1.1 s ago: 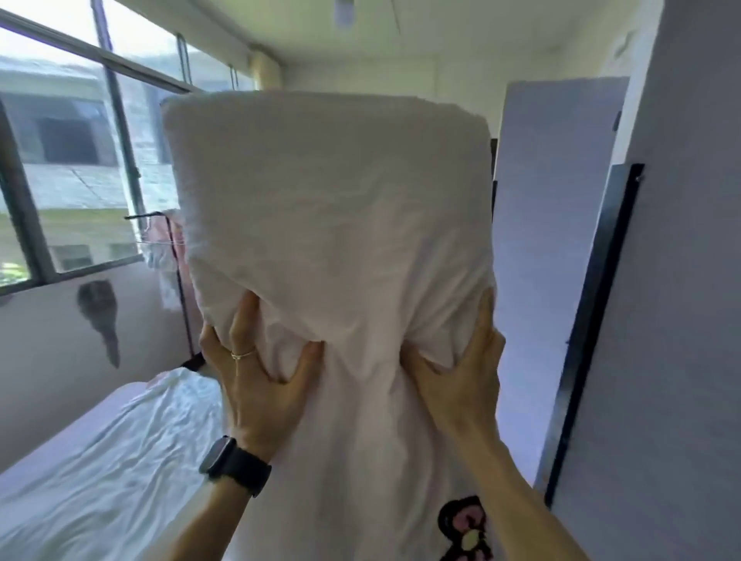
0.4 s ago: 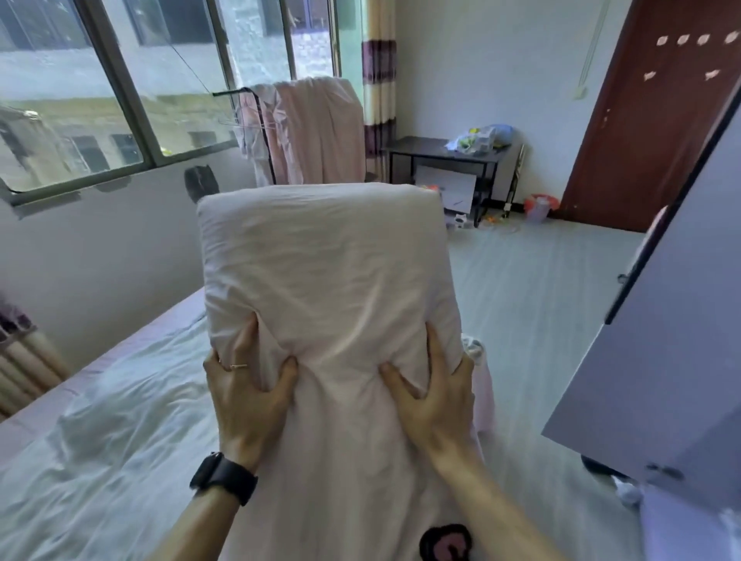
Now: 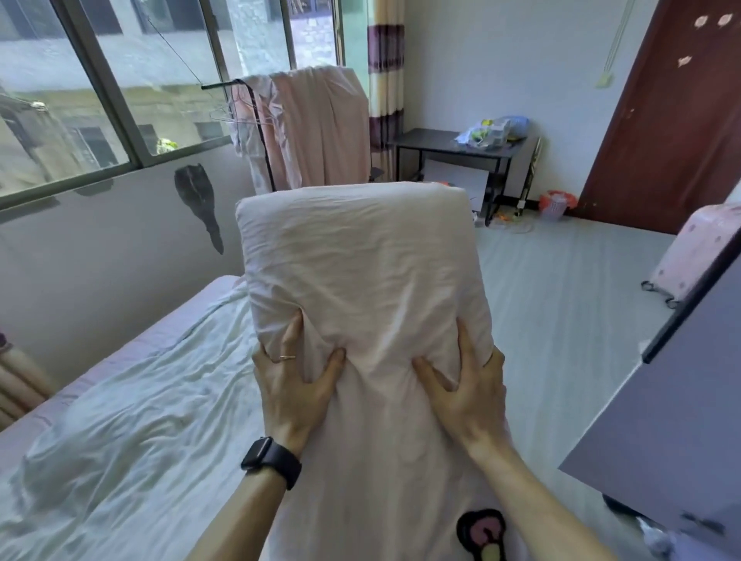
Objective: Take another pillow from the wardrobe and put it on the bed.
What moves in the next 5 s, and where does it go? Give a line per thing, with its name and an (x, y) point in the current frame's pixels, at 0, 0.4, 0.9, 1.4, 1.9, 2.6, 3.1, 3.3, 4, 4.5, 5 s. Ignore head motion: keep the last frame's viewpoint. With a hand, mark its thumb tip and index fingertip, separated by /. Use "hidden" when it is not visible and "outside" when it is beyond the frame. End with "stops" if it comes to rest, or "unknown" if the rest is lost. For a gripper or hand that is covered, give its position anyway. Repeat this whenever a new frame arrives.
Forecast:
pale pink pillow with bow patch: (376, 376) (450, 282) (483, 242) (496, 201) (472, 169) (386, 159) (321, 150) (288, 149) (145, 127) (86, 136) (34, 185)
left hand: (343, 353)/(294, 310) (431, 256)/(397, 232) (464, 220)/(441, 202) (483, 181)/(464, 169) (459, 157)/(441, 151) (373, 151)/(357, 145) (316, 146)/(297, 138) (286, 148)/(268, 138) (142, 130)/(121, 117) (87, 141)/(70, 127) (30, 184)/(12, 177)
right hand: (417, 358)/(463, 313) (477, 266)/(504, 242) (501, 228)/(522, 212) (512, 187)/(529, 175) (482, 160)/(488, 148) (391, 147)/(388, 138) (325, 146)/(316, 133) (295, 149)/(286, 134) (156, 135)/(144, 115) (92, 145)/(69, 125) (26, 189)/outside

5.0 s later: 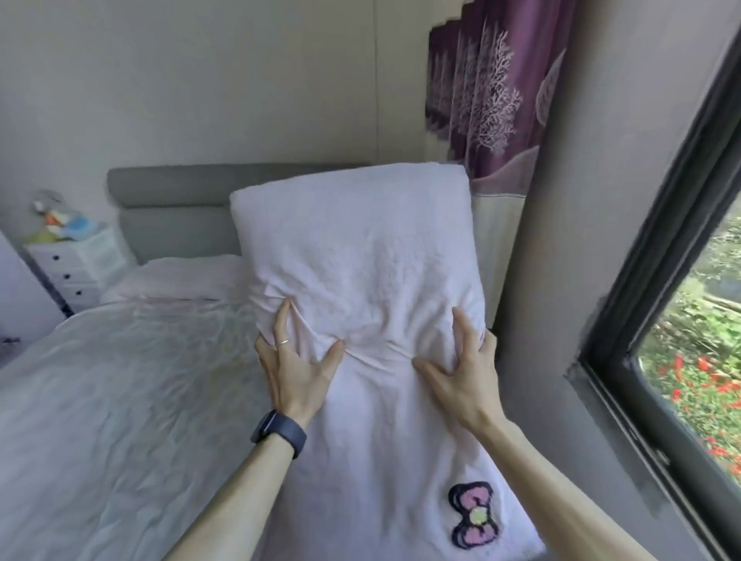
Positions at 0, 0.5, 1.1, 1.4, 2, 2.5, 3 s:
pale pink pillow with bow patch: (376, 359) (334, 298) (325, 258) (324, 239) (318, 238) (302, 264) (302, 268)
left hand: (344, 342)/(287, 299) (305, 285)/(264, 266) (305, 251)/(273, 248) (307, 231)/(278, 232) (305, 235)/(282, 244) (293, 269)/(278, 273) (295, 274)/(282, 273)
right hand: (418, 360)/(456, 307) (354, 283)/(370, 255) (336, 251)/(342, 234) (332, 230)/(336, 216) (319, 230)/(314, 223) (312, 256)/(310, 255) (312, 255)/(310, 254)

